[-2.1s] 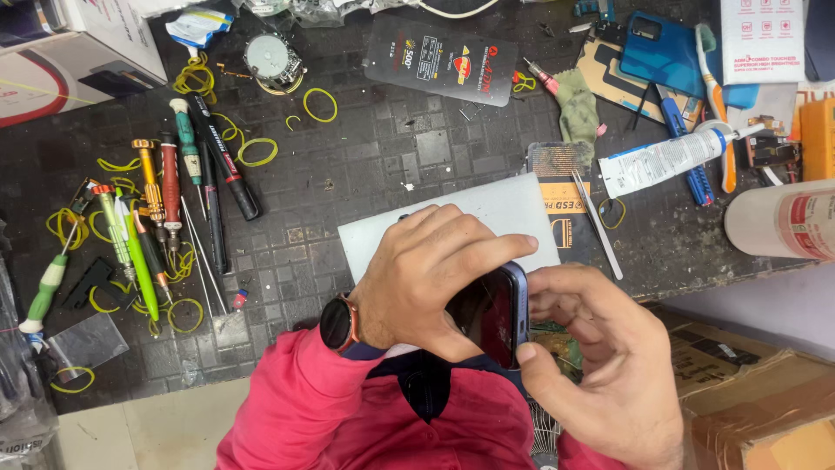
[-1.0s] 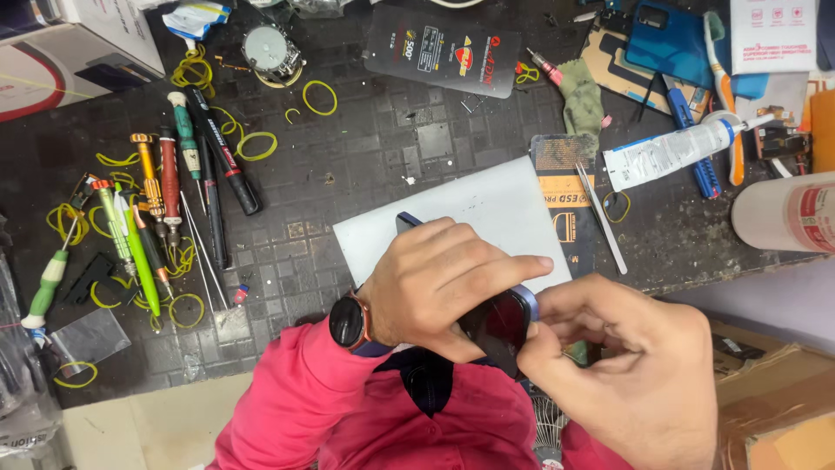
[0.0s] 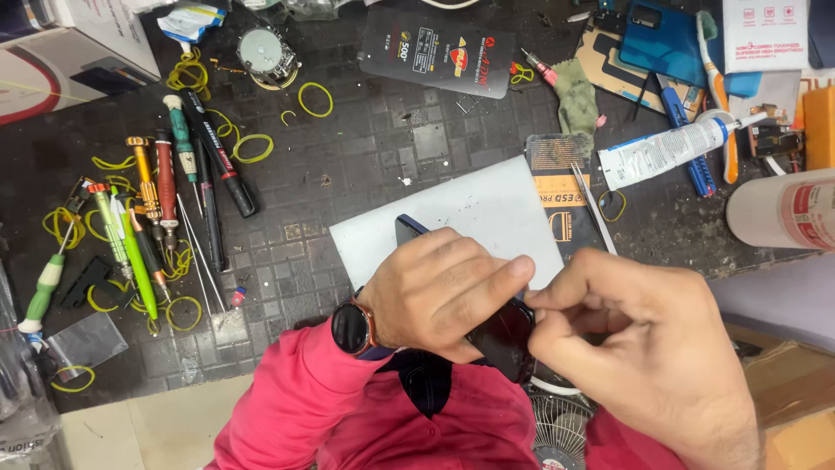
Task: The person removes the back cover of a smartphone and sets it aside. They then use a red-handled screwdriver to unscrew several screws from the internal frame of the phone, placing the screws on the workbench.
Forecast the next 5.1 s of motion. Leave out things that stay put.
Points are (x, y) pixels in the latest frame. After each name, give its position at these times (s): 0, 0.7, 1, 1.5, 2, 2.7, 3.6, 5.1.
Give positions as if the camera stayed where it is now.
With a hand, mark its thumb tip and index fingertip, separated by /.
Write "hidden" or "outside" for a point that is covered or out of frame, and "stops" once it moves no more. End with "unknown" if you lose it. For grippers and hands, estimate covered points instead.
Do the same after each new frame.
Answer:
smartphone body: (489, 324) (493, 304) (508, 269) (476, 234) (425, 258) (425, 240) (434, 233) (438, 236)
lavender phone back cover: (517, 304) (532, 298) (540, 251) (502, 226) (434, 254) (445, 239) (463, 228) (465, 229)
left hand: (507, 363)/(522, 257) (520, 315)/(536, 235) (495, 331)/(451, 181) (472, 349)/(436, 308) (425, 264)/(429, 210) (463, 252)/(438, 198) (483, 262)/(451, 191) (462, 266)/(444, 185)
right hand: (543, 328)/(551, 319) (493, 313)/(527, 283) (546, 296)/(584, 276) (512, 287)/(559, 284) (444, 312)/(486, 304) (474, 338)/(477, 293) (479, 313)/(479, 272) (475, 297)/(477, 273)

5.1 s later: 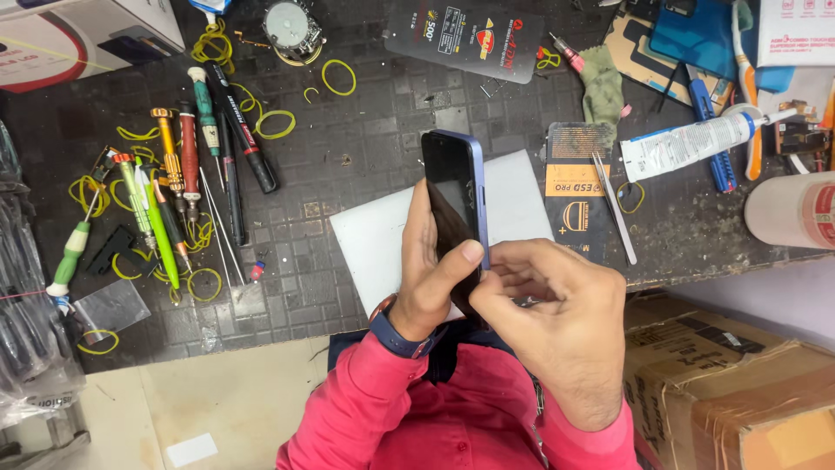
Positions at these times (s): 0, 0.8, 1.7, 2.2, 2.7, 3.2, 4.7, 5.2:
smartphone body: (451, 215) (456, 217) (479, 229) (470, 235) (435, 238) (424, 227) (418, 223) (456, 206)
lavender phone back cover: (480, 209) (486, 212) (518, 217) (507, 215) (476, 216) (475, 190) (513, 184) (513, 184)
left hand: (476, 248)/(460, 162) (480, 265)/(459, 166) (515, 303)/(487, 180) (504, 260)/(490, 197) (426, 248)/(462, 186) (412, 227)/(458, 189) (425, 261)/(416, 153) (467, 237)/(447, 157)
right hand: (486, 280)/(490, 255) (487, 274)/(490, 230) (517, 260)/(525, 234) (504, 244)/(523, 172) (523, 199)/(545, 145) (517, 181)/(533, 136) (423, 314)/(469, 221) (486, 285)/(492, 213)

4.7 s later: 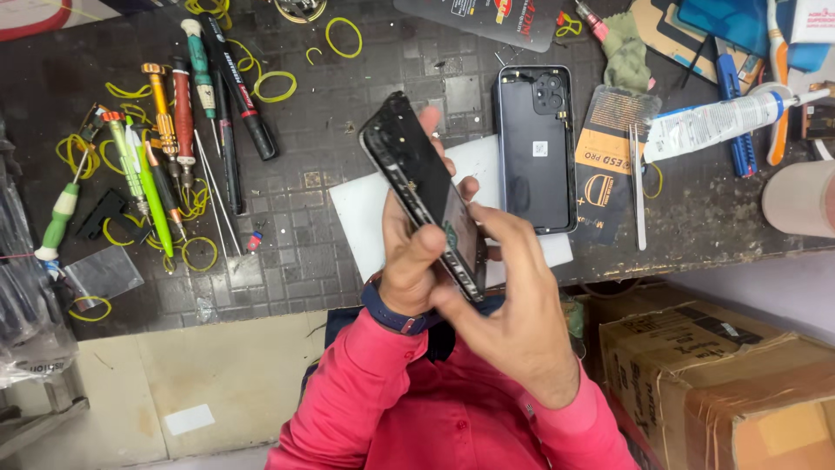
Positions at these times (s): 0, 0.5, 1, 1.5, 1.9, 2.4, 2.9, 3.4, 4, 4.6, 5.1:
smartphone body: (425, 198) (467, 184) (556, 220) (597, 301) (484, 302) (413, 276) (418, 281) (403, 278) (398, 278) (430, 223) (436, 223)
lavender phone back cover: (536, 149) (536, 149) (536, 149) (536, 149) (536, 149) (536, 149) (526, 155) (578, 101) stops
white foam pad: (450, 219) (450, 219) (450, 219) (450, 219) (450, 219) (450, 219) (450, 219) (450, 219) (450, 219) (435, 232) (442, 229)
left hand: (433, 237)/(425, 125) (478, 214)/(458, 130) (498, 299)/(438, 167) (524, 396)/(461, 223) (484, 372)/(440, 187) (398, 282)/(403, 225) (400, 279)/(413, 243) (384, 272)/(400, 230) (366, 277)/(385, 227) (335, 263)/(344, 246) (377, 243)/(372, 236)
right hand: (427, 293)/(479, 199) (495, 264)/(504, 191) (572, 308)/(568, 205) (609, 375)/(574, 238) (540, 358)/(590, 249) (483, 329)/(477, 257) (508, 219)/(578, 158) (574, 168)/(628, 117) (448, 287)/(447, 261) (478, 201)/(458, 183) (473, 210)/(467, 180)

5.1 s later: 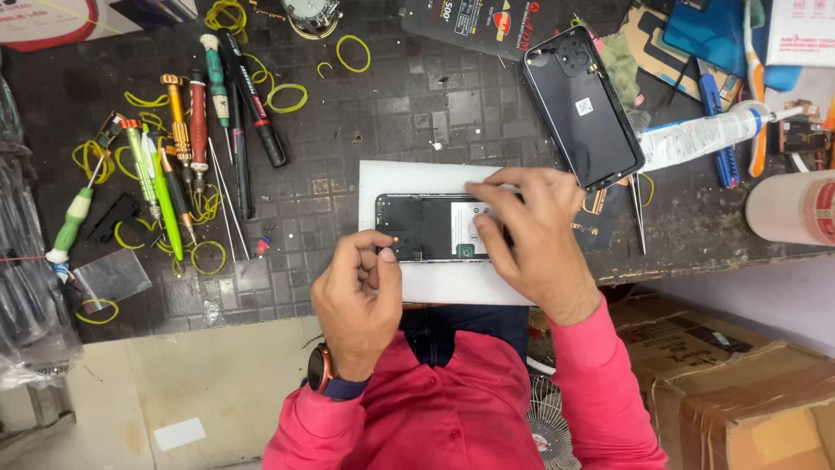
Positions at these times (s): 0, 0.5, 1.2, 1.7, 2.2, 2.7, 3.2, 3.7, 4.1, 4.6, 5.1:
lavender phone back cover: (582, 108) (580, 105) (593, 95) (676, 88) (670, 91) (639, 86) (581, 100) (555, 102) (538, 98) stops
left hand: (387, 248)/(383, 241) (376, 247)/(379, 243) (370, 248)/(374, 245) (370, 249)/(373, 248) (371, 249)/(372, 246) (372, 248)/(370, 247) (376, 249)/(372, 246) stops
right hand: (481, 216)/(475, 187) (571, 173)/(630, 125) (624, 132)/(642, 127) (711, 141)/(703, 157) (699, 147)/(678, 154) (667, 134)/(662, 146) (599, 131)/(610, 140) (556, 165)/(604, 123) (600, 152)/(632, 140) (654, 208)/(663, 211) (641, 169)/(646, 158)

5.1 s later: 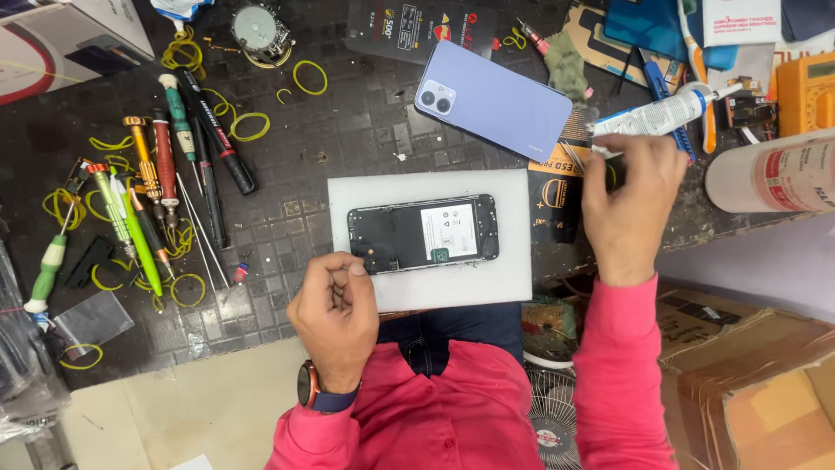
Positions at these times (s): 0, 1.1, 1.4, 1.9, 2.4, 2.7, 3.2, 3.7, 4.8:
smartphone body: (423, 232) (423, 232) (423, 232) (423, 232) (409, 235) (403, 239) stops
red-handled screwdriver: (538, 42) (688, 29) (727, 26) (559, 201) (434, 207) (389, 206) (353, 226) (334, 228) (351, 228)
left hand: (357, 263)/(353, 263) (365, 264)/(358, 259) (364, 262)/(355, 253) (366, 257)/(341, 221) (390, 274)/(347, 223) (397, 284)/(345, 222) (402, 287)/(348, 218) stops
right hand: (599, 160)/(602, 150) (675, 16)/(674, 11) (786, 47)/(757, 61) (589, 222)/(579, 194) (446, 220)/(517, 163) (418, 218)/(458, 169) (399, 239)/(392, 214) (399, 231)/(387, 216) (405, 229)/(410, 202)

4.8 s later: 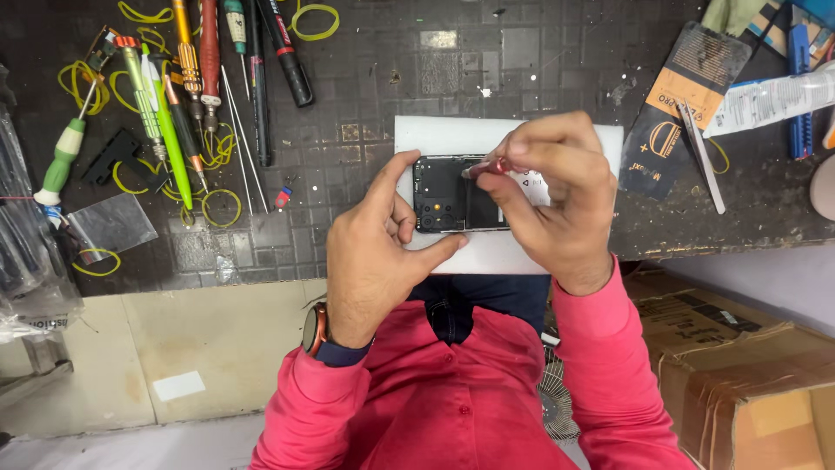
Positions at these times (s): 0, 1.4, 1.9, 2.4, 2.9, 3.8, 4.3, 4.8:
red-handled screwdriver: (493, 167) (505, 161) (503, 173) (507, 163) (497, 168) (500, 164) (546, 142) (526, 148)
left hand: (459, 237)/(415, 153) (458, 238)/(415, 151) (457, 239)/(412, 150) (460, 238)/(414, 149) (458, 238)/(415, 150) (460, 241)/(415, 150) (462, 193)/(455, 160) (435, 107)/(428, 93)
right hand: (485, 174)/(522, 144) (481, 179)/(544, 152) (479, 180)/(539, 149) (479, 171)/(555, 137) (484, 179)/(534, 149) (479, 176)/(528, 148) (520, 157)/(608, 115) (503, 158)/(586, 128)

